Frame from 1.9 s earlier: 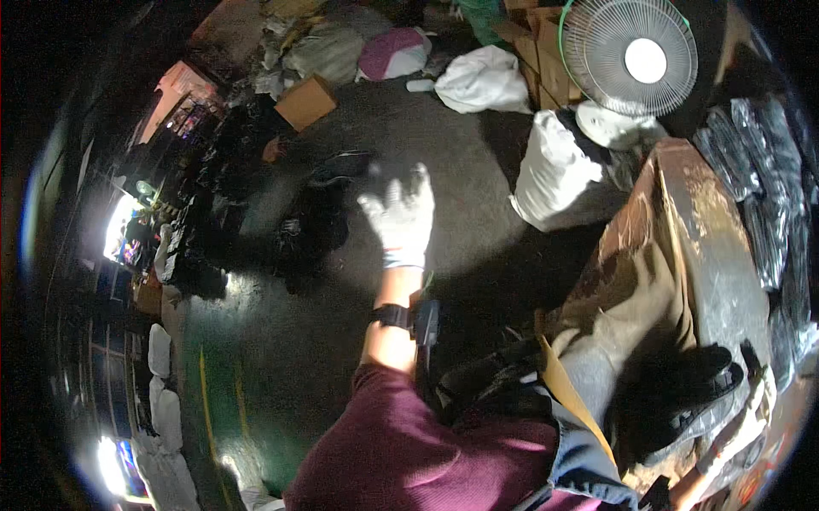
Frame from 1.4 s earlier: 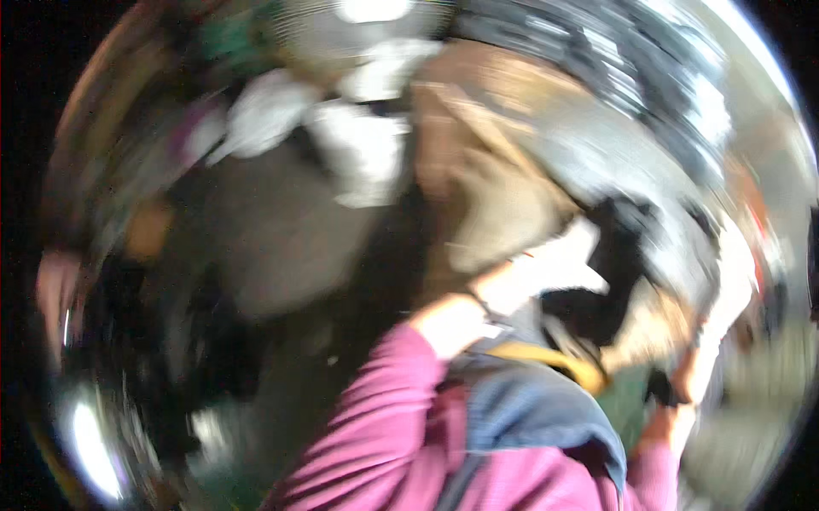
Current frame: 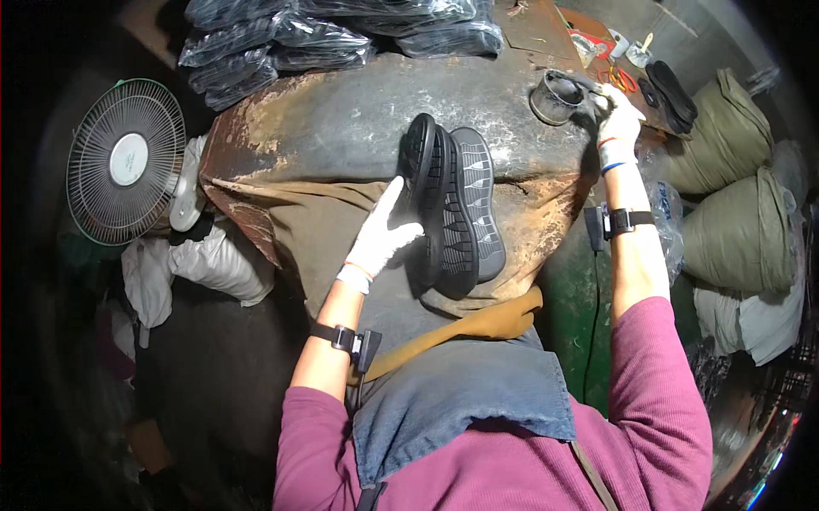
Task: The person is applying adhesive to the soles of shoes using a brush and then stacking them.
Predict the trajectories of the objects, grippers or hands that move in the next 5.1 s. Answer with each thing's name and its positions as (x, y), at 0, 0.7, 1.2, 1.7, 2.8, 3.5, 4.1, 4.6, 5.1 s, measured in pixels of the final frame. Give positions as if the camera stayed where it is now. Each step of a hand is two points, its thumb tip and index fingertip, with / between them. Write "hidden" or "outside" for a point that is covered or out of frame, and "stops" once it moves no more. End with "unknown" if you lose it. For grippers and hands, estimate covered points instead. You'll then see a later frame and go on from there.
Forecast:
black rubber shoe sole: (416, 185) (415, 191) (401, 178) (399, 175) (386, 209) (354, 187) (376, 179) (272, 273) hidden
glue brush: (589, 88) (469, 91) (424, 230) (488, 131) (395, 168) (392, 271) (394, 235) (446, 112) (577, 69)
left hand: (416, 228)/(395, 180) (363, 200)/(425, 188) (358, 186)/(407, 177) (341, 181)/(396, 178) (345, 214)/(401, 195) (311, 205)/(366, 185) (338, 203)/(359, 185) (236, 304)/(271, 282) (357, 248)/(341, 219)
right hand: (608, 89)/(603, 85) (487, 97)/(474, 79) (427, 238)/(418, 222) (492, 137)/(487, 124) (411, 162)/(401, 150) (407, 277)/(393, 261) (391, 240)/(386, 228) (448, 105)/(445, 94) (582, 70)/(578, 62)

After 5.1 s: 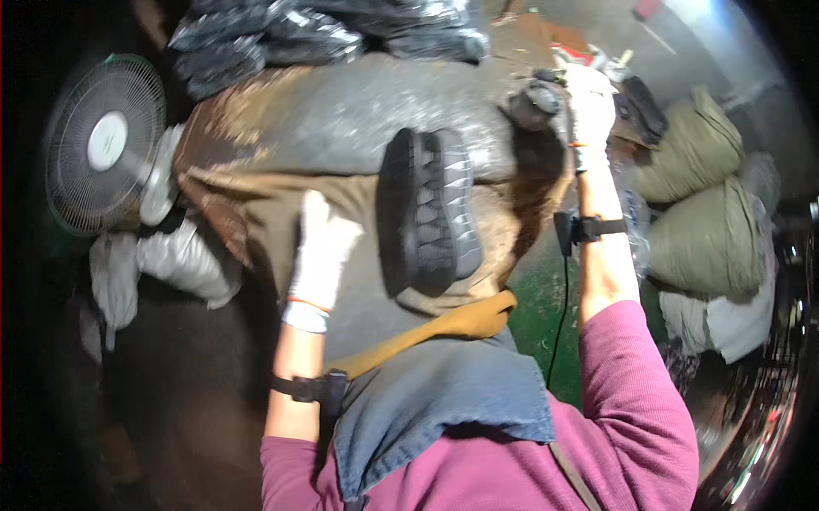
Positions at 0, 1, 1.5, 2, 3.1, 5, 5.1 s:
black rubber shoe sole: (401, 208) (400, 194) (389, 176) (401, 184) (375, 192) hidden hidden
black rubber shoe sole: (431, 211) (431, 211) hidden hidden hidden (410, 178) (409, 177)
glue brush: (563, 77) (467, 96) (424, 239) (481, 125) (386, 209) (565, 92) (564, 91)
left hand: (332, 243)/(316, 212) (352, 179)/(415, 185) (350, 167)/(407, 168) (362, 173)/(407, 191) (338, 194)/(387, 177) (457, 237)/(408, 181) (455, 236)/(404, 180)
right hand: (567, 78)/(564, 70) (478, 102)/(467, 83) (428, 244)/(417, 222) (471, 137)/(466, 124) (399, 229)/(386, 211) (561, 100)/(556, 83) (568, 100)/(562, 82)

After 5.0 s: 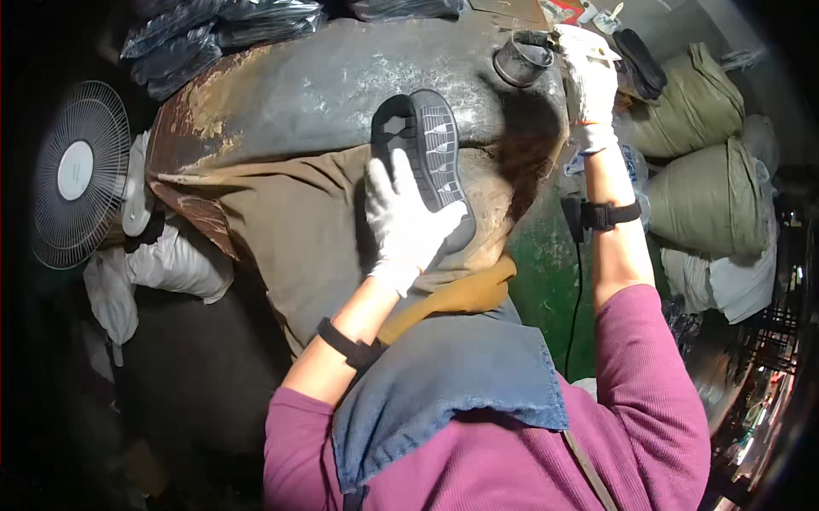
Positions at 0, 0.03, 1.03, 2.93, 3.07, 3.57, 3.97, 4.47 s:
black rubber shoe sole: (394, 151) (393, 150) (299, 103) (376, 185) (373, 183) (350, 190) (349, 185) (292, 154)
glue brush: (563, 42) (561, 42) (568, 42) (439, 80) (420, 76) (367, 154) (354, 156) (376, 225)
left hand: (455, 210)/(393, 154) (452, 208)/(389, 153) (312, 141)/(280, 112) (319, 179)/(383, 171) (317, 174)/(388, 163) (306, 186)/(370, 166) (309, 192)/(364, 162) (250, 173)/(305, 154)
right hand: (559, 52)/(552, 33) (566, 51)/(558, 32) (584, 47)/(579, 41) (426, 83)/(421, 71) (405, 85)/(399, 74) (377, 153)/(365, 138) (360, 171)/(342, 157) (378, 246)/(361, 227)

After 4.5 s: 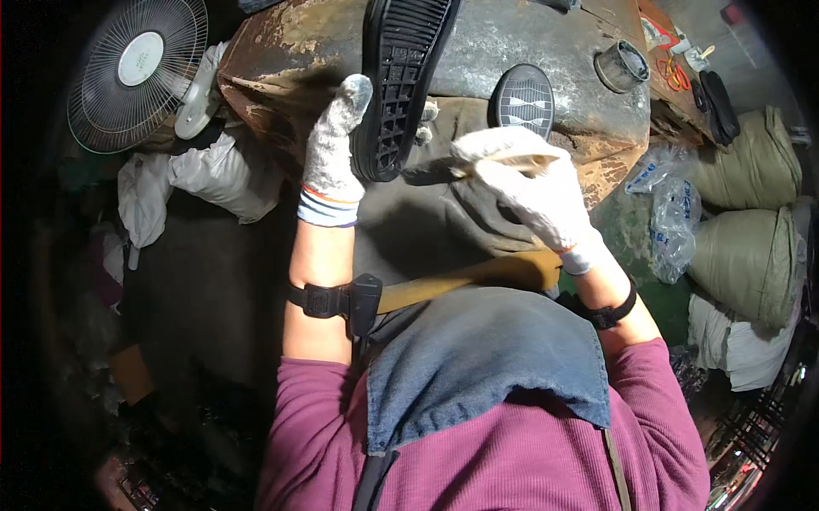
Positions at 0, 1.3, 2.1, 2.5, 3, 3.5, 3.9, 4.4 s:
black rubber shoe sole: (523, 109) (523, 109) (536, 112) (490, 71) (545, 113) (522, 110) (518, 100) (519, 138)
glue brush: (473, 166) (609, 63) (644, 69) (687, 88) (583, 38) (526, 138) (546, 161) (580, 81)
left hand: (350, 81)/(409, 82) (481, 145)/(465, 111) (524, 204)/(522, 165) (429, 152)/(457, 107) (437, 105)/(504, 122) (451, 114)/(503, 113) (441, 92)/(478, 97) (433, 125)/(485, 141)
right hand: (471, 187)/(457, 164) (631, 91)/(630, 72) (632, 66)/(631, 63) (673, 86)/(676, 78) (594, 45)/(587, 25) (527, 145)/(526, 119) (547, 160)/(543, 140) (566, 86)/(563, 73)

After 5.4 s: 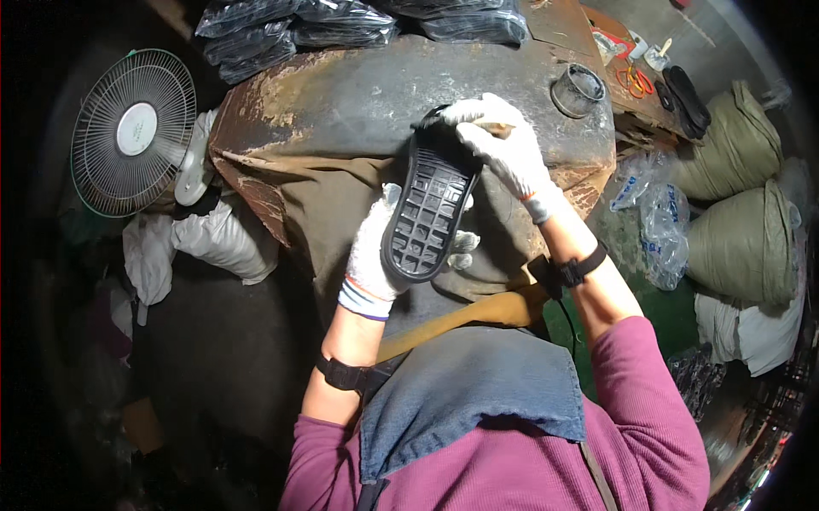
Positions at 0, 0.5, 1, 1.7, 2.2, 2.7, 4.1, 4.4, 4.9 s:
black rubber shoe sole: (433, 198) (385, 171) (373, 162) (192, 451) hidden hidden hidden hidden hidden
glue brush: (463, 124) (411, 256) (411, 210) (367, 154) (560, 64) (584, 73) (578, 83) stops
clear plastic bag: hidden hidden hidden hidden outside outside (337, 42) (402, 193) (416, 217)
stack of black shoe soles: hidden hidden hidden hidden outside outside (345, 54) (404, 199) (417, 223)
left hand: (385, 186)/(454, 187) (354, 181)/(406, 166) (378, 217)/(376, 197) (209, 473)/(188, 421) (241, 212)/(270, 182) (290, 25)/(293, 10) (276, 135)/(271, 99) (354, 241)/(322, 196) (423, 161)/(418, 128)
right hand: (468, 130)/(460, 121) (428, 266)/(413, 253) (406, 220)/(400, 203) (392, 138)/(381, 126) (562, 74)/(557, 57) (594, 83)/(587, 76) (397, 55)/(403, 48) (433, 188)/(501, 125) (449, 136)/(458, 117)

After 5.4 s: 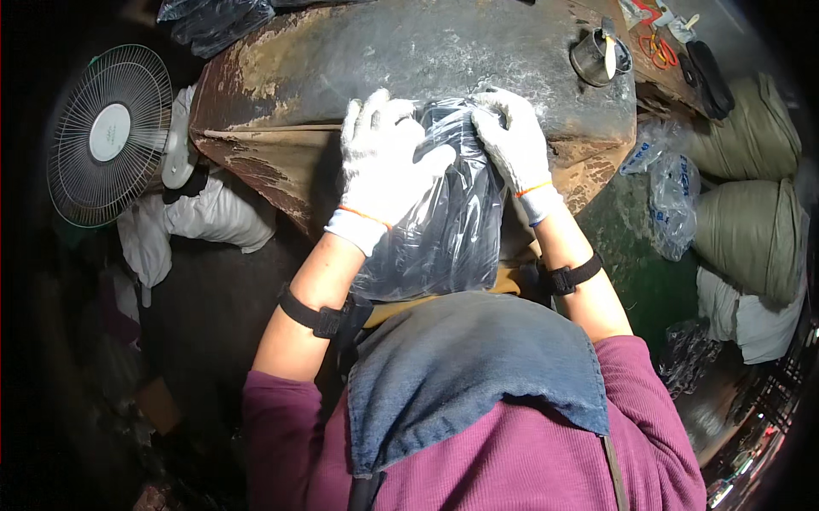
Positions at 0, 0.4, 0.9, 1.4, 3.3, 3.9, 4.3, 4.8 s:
clear plastic bag: (433, 204) (426, 200) (414, 213) (424, 221) outside (733, 95) (701, 195) hidden
stack of black shoe soles: (433, 210) (426, 205) (422, 213) (407, 148) stops
left hand: (442, 155)/(416, 140) (437, 268)/(408, 262) (448, 315)/(443, 279) (416, 128)/(394, 86) unknown
right hand: (475, 116)/(484, 101) (476, 119)/(479, 107) (400, 175)/(385, 112) (415, 105)/(414, 97) outside (760, 166)/(773, 156) (684, 94)/(677, 66) (612, 48)/(607, 47)

